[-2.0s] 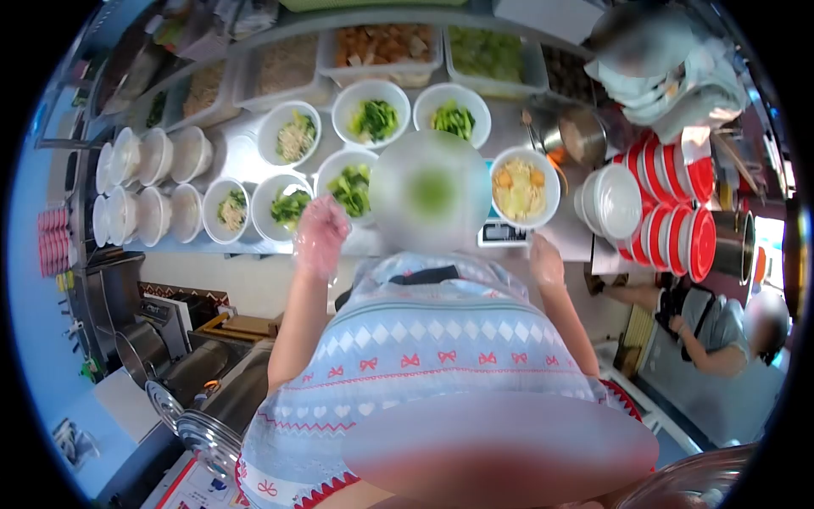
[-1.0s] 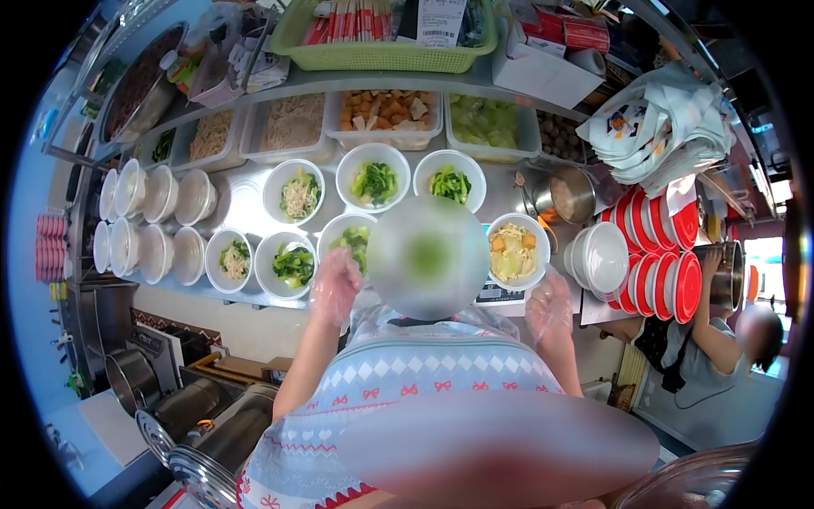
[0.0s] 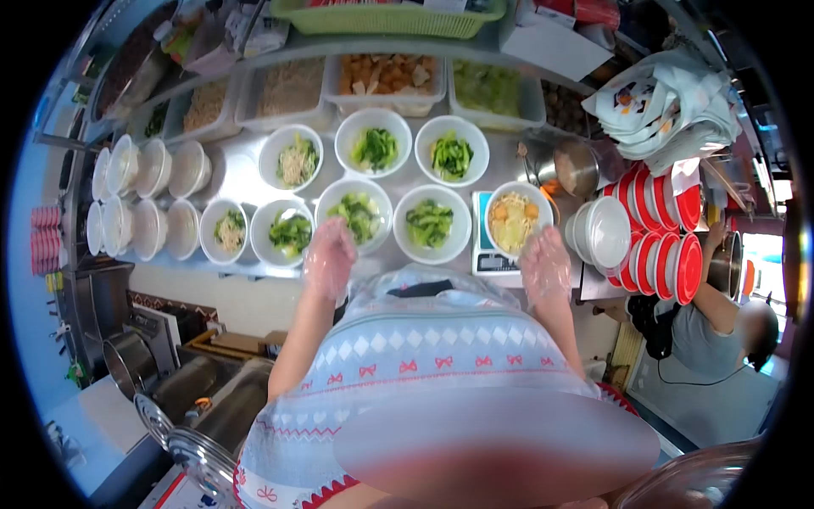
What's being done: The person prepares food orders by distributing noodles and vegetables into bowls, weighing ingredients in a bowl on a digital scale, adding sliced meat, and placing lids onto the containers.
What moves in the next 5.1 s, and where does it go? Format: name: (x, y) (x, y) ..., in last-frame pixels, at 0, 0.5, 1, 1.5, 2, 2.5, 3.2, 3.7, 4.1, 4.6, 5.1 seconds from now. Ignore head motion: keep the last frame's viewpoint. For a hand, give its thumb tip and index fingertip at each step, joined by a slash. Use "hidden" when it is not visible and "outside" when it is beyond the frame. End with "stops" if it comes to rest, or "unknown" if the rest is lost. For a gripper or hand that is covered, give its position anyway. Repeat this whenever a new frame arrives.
first handful of tofu pieces: hidden hidden hidden hidden (402, 73) (521, 205) (521, 202) (514, 204) stops
fried tofu piece: hidden hidden hidden hidden hidden hidden hidden hidden hidden (414, 72) (531, 215)
left hand: (336, 224)/(342, 227) (309, 263)/(309, 256) (306, 282)/(309, 278) (305, 275)/(307, 268) (302, 275)/(307, 272) (326, 250)/(328, 246) (350, 250)/(353, 252) (329, 257)/(332, 254) (306, 280)/(309, 274) (307, 264)/(307, 259) (336, 245)/(338, 243)
right hand: (542, 237)/(543, 235) (401, 80)/(398, 76) (402, 62)/(404, 51) (407, 53)/(412, 38) (392, 65)/(391, 60) (522, 203)/(518, 204) (536, 199)/(530, 194) (448, 105)/(445, 98) (399, 73)/(394, 67) (409, 69)/(411, 61) (530, 228)/(530, 224)

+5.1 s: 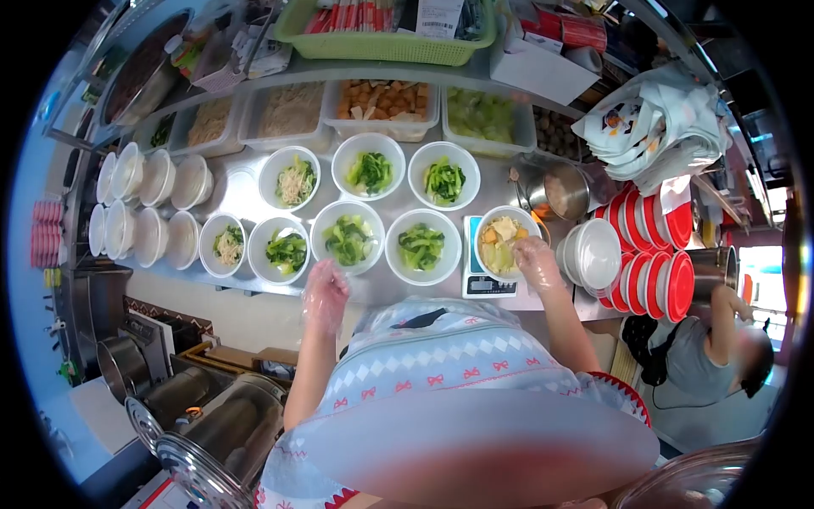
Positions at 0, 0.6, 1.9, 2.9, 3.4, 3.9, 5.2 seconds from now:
left hand: (328, 265)/(330, 263) (339, 285)/(341, 281) (264, 289)/(268, 286) (244, 291)/(250, 289) (157, 224)/(157, 213) (114, 85)/(113, 63) (136, 66)/(144, 47)
right hand: (517, 253)/(517, 248) (540, 242)/(542, 244) (507, 305)/(517, 287) (513, 305)/(519, 293) (521, 307)/(521, 301) (309, 274)/(315, 267) (311, 313)/(316, 308)

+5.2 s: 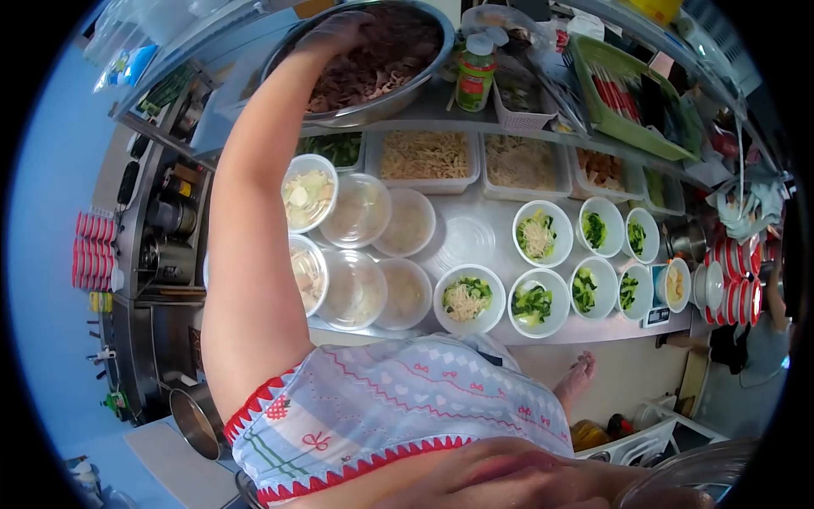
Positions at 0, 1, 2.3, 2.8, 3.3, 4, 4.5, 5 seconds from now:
handful of sliced meat: hidden (315, 38) (525, 100) (695, 284) (685, 289) (688, 286) (692, 286) (685, 289)
left hand: (366, 44)/(378, 23) (322, 10)/(327, 7) (523, 71)/(534, 75) (707, 272)/(705, 275) (688, 287)/(691, 286) (691, 285)/(694, 277) (702, 273)/(701, 279) (693, 249)/(695, 255)
right hand: (587, 357)/(585, 352) (586, 371)/(587, 365) (609, 367)/(606, 362) (687, 339)/(686, 334) (701, 337)/(702, 332) (698, 302)/(697, 297) (697, 310)/(697, 302) (644, 314)/(641, 309)

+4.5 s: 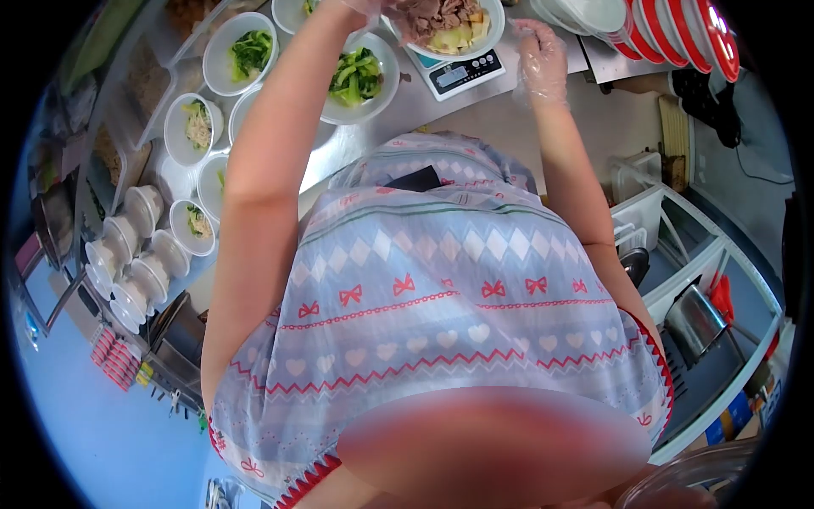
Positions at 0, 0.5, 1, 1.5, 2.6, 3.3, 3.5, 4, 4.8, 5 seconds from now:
handful of sliced meat: (404, 8) (364, 31) (322, 62) (344, 64) (293, 91) (252, 128) (260, 124) (323, 88) (303, 92) (301, 94)
left hand: outside outside (300, 38)/(314, 21) (322, 43)/(333, 39) (271, 80)/(278, 70) (238, 115)/(237, 105) (243, 113)/(243, 103) (309, 74)/(319, 63) (287, 80)/(291, 72) (285, 80)/(288, 71)
right hand: (525, 37)/(515, 22) (412, 86)/(408, 78) (418, 99)/(415, 91) (387, 55)/(383, 42) (425, 32)/(434, 25) (380, 77)/(380, 67) (393, 74)/(394, 67) (346, 94)/(329, 80) (440, 36)/(438, 28) (444, 27)/(440, 23)

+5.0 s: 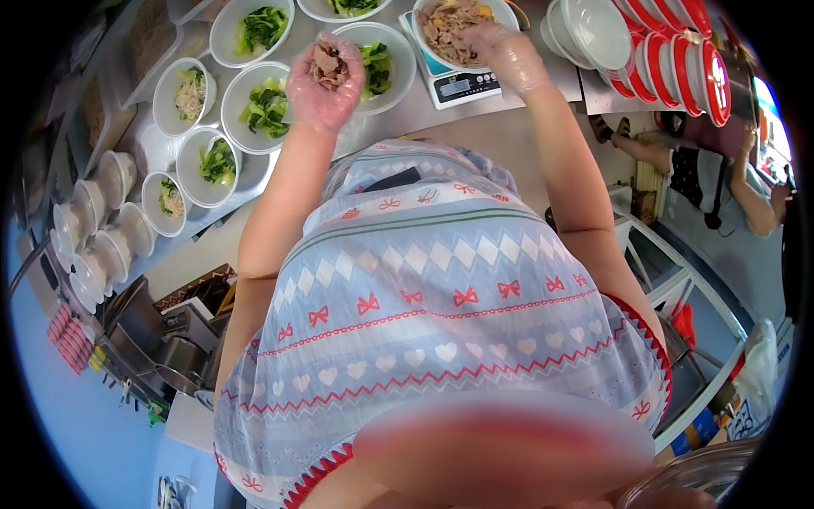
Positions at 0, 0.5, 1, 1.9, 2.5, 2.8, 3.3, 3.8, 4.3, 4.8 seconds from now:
handful of sliced meat: (328, 66) (325, 70) (391, 58) (426, 52) (429, 40) (429, 36) (388, 33) (355, 70) (355, 81) (352, 91)
left hand: (314, 48)/(322, 40) (310, 52)/(318, 42) (375, 27)/(393, 22) (429, 41)/(433, 36) (434, 28)/(435, 27) (436, 25)/(435, 25) (394, 11)/(404, 12) (352, 46)/(364, 44) (355, 55)/(367, 51) (350, 63)/(365, 60)
right hand: (479, 34)/(474, 29) (452, 2)/outside (389, 49)/(397, 41) (475, 15)/(466, 22) outside/(477, 5) outside/(483, 7) (507, 15)/(505, 14) (506, 34)/(504, 33) (451, 10)/(452, 4) (478, 2)/outside

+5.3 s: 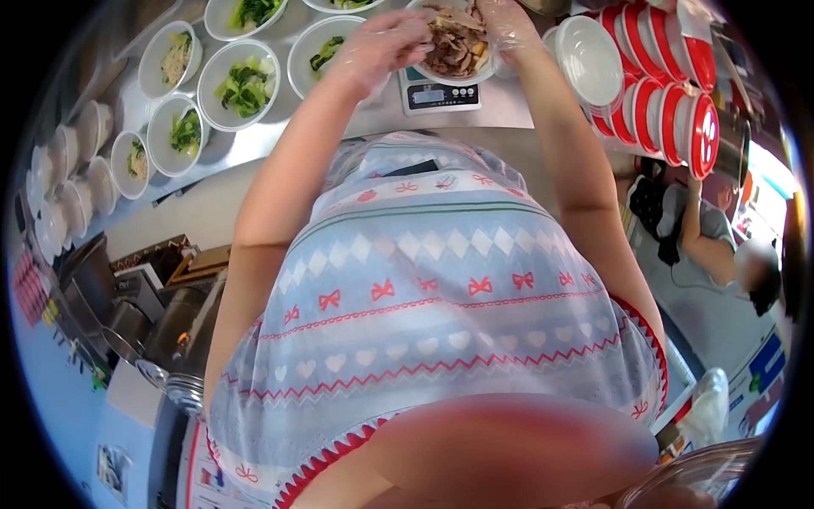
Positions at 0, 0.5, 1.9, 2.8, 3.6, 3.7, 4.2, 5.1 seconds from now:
handful of sliced meat: (417, 41) (433, 32) (445, 40) (345, 70) (358, 71) (355, 72) (378, 62) (350, 67)
left hand: (409, 24)/(419, 22) (450, 23)/(435, 29) (457, 18)/(451, 11) (339, 38)/(347, 40) (358, 43)/(372, 39) (355, 43)/(369, 40) (376, 33)/(386, 38) (340, 36)/(345, 45)
right hand: outside/(474, 7) (490, 4)/outside (488, 38)/(493, 44) (462, 37)/(461, 33) (448, 34)/(452, 23) (448, 32)/(449, 19) (450, 15)/(451, 15) (459, 60)/(452, 52)

